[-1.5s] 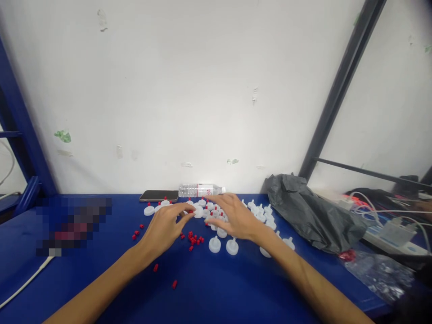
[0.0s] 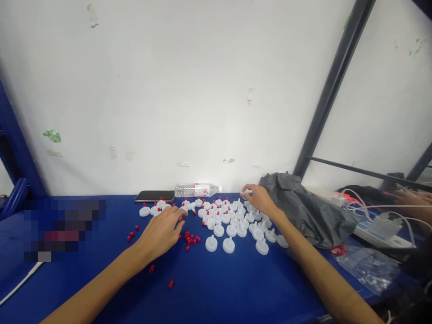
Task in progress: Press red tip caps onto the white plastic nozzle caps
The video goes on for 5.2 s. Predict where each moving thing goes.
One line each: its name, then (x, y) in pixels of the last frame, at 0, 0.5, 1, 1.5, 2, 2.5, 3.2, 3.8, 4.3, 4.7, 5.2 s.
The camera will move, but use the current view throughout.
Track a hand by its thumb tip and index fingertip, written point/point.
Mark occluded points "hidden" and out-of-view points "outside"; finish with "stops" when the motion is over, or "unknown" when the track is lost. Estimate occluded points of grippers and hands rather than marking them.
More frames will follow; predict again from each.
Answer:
white plastic nozzle cap: hidden hidden hidden (223, 197) (203, 220) (230, 195) hidden hidden hidden hidden hidden
white plastic nozzle cap: hidden hidden hidden hidden hidden hidden (227, 203) (224, 198) (205, 219) (203, 220) (231, 196)
small red tip cap: hidden (181, 223) (182, 219) (184, 214) hidden hidden hidden hidden hidden hidden hidden
small red tip cap: hidden hidden hidden hidden hidden hidden (181, 220) (183, 220) (197, 219) hidden hidden
left hand: (181, 220)/(187, 217) (181, 226)/(184, 228) (185, 219)/(185, 227) (188, 214)/(186, 221) (193, 222)/(193, 228) (177, 201)/(168, 221) (182, 222)/(188, 221) (187, 222)/(188, 226) (198, 225)/(195, 236) (198, 225)/(192, 237) (183, 217)/(183, 223)
right hand: (243, 194)/(243, 193) (242, 196)/(242, 198) (227, 198)/(226, 207) (222, 200)/(219, 197) (200, 231)/(197, 220) (227, 195)/(222, 194) (228, 197)/(227, 204) (226, 197)/(223, 195) (200, 231)/(195, 217) (199, 231)/(194, 214) (228, 196)/(228, 195)

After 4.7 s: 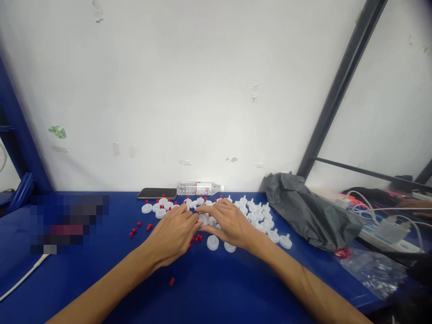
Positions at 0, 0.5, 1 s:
white plastic nozzle cap: (205, 219) (233, 195) (229, 203)
left hand: (199, 223)/(194, 235) (185, 215)/(185, 221) (185, 221)/(190, 222)
right hand: (200, 229)/(196, 212) (230, 195)/(231, 194) (226, 200)/(226, 203)

